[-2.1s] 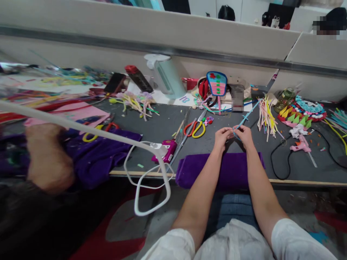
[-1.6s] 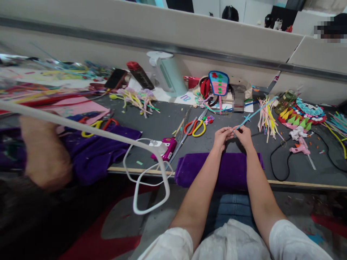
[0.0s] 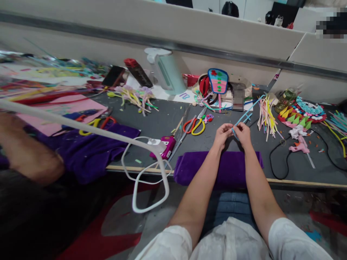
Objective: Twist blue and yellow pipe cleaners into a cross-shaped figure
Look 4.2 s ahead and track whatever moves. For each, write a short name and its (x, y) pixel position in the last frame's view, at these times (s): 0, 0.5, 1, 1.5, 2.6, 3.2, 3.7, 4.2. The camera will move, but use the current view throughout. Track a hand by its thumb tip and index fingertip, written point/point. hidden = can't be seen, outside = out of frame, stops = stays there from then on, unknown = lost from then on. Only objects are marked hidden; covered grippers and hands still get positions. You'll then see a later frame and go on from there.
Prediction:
light blue pipe cleaner figure: (240, 122) (238, 122) (239, 122) (231, 129) stops
left hand: (234, 130)/(232, 127) (232, 128)/(230, 129) (234, 129)/(232, 128) (231, 128)/(230, 126) (232, 127)/(230, 129) (232, 127)/(232, 127) (231, 127)/(230, 124) (228, 127)/(228, 121)
right hand: (235, 127)/(235, 129) (232, 128)/(231, 128) (233, 127)/(233, 129) (239, 124)/(238, 124) (231, 128)/(229, 129) (234, 126)/(232, 124) (244, 122)/(245, 118) (246, 120)/(245, 120)

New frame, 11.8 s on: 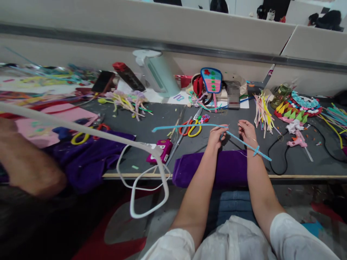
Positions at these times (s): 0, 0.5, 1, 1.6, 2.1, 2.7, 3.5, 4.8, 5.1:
light blue pipe cleaner figure: (228, 131) (222, 124) (234, 122) (235, 122) (234, 125) (234, 126) (230, 123) (226, 127) (227, 131)
left hand: (228, 129)/(227, 126) (220, 122)/(218, 118) (225, 125)/(223, 122) (221, 126)/(221, 124) (227, 127)/(225, 126) (225, 126)/(224, 125) (225, 125)/(224, 123) (232, 129)/(230, 130) (235, 128)/(230, 126)
right hand: (240, 123)/(241, 122) (254, 117)/(253, 114) (215, 127)/(210, 127) (233, 120)/(228, 123) (238, 120)/(236, 123) (252, 120)/(251, 121) (237, 123)/(235, 123) (226, 127)/(219, 121) (206, 143)/(199, 136)

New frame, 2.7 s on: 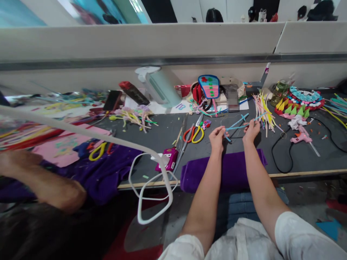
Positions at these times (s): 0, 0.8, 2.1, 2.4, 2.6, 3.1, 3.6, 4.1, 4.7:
light blue pipe cleaner figure: (234, 127) (231, 125) (226, 129) (228, 133) (228, 133) (245, 127) (243, 126) (238, 126) (239, 129)
left hand: (226, 128)/(224, 127) (225, 128)/(224, 126) (233, 130)/(231, 132) (235, 129)/(230, 128) (236, 129)/(232, 128) (233, 131)/(231, 130) (231, 129)/(229, 129) (227, 127)/(226, 127) (233, 131)/(233, 130)
right hand: (252, 120)/(251, 120) (238, 124)/(236, 124) (226, 130)/(218, 124) (208, 147)/(201, 141) (209, 151)/(198, 147) (262, 117)/(259, 117) (259, 118)/(257, 118) (252, 122)/(249, 122) (244, 126)/(244, 126)

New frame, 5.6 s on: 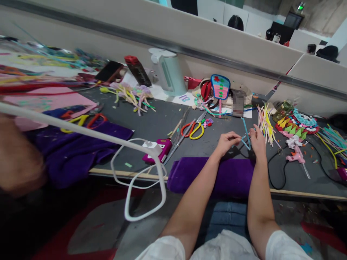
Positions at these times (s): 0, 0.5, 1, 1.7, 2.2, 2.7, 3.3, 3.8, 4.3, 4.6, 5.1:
light blue pipe cleaner figure: (245, 137) (243, 130) (238, 137) (241, 138) (245, 134) (244, 134) (244, 134) (241, 133) (247, 135) (245, 132) (242, 137)
left hand: (242, 140)/(242, 140) (243, 141)/(241, 143) (231, 139)/(231, 136) (234, 135)/(231, 133) (234, 134)/(232, 133) (230, 132)/(230, 134) (234, 134)/(231, 134) (235, 135)/(234, 134) (244, 144)/(243, 144) (244, 144)/(246, 144) (240, 141)/(240, 144)
right hand: (251, 130)/(252, 126) (242, 132)/(240, 127) (209, 150)/(202, 145) (262, 145)/(254, 147) (263, 129)/(258, 128) (254, 131)/(250, 132) (262, 134)/(259, 134) (247, 134)/(242, 135) (256, 132)/(255, 126) (246, 134)/(244, 132) (236, 141)/(233, 134)

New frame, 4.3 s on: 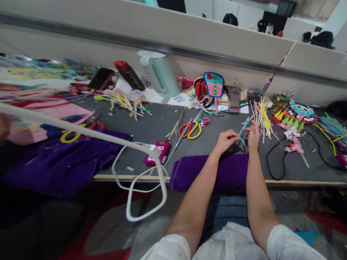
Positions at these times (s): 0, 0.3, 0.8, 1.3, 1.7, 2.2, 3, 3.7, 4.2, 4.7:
light blue pipe cleaner figure: (243, 130) (241, 127) (238, 132) (234, 138) (237, 137) (244, 133) (245, 124) (246, 129) (245, 129) (237, 133)
right hand: (252, 126)/(251, 121) (242, 129)/(240, 127) (232, 137)/(228, 130) (216, 154)/(207, 150) (244, 150)/(237, 153) (266, 124)/(260, 123) (254, 126)/(246, 122) (239, 128)/(236, 129) (261, 127)/(255, 127) (248, 130)/(245, 129)

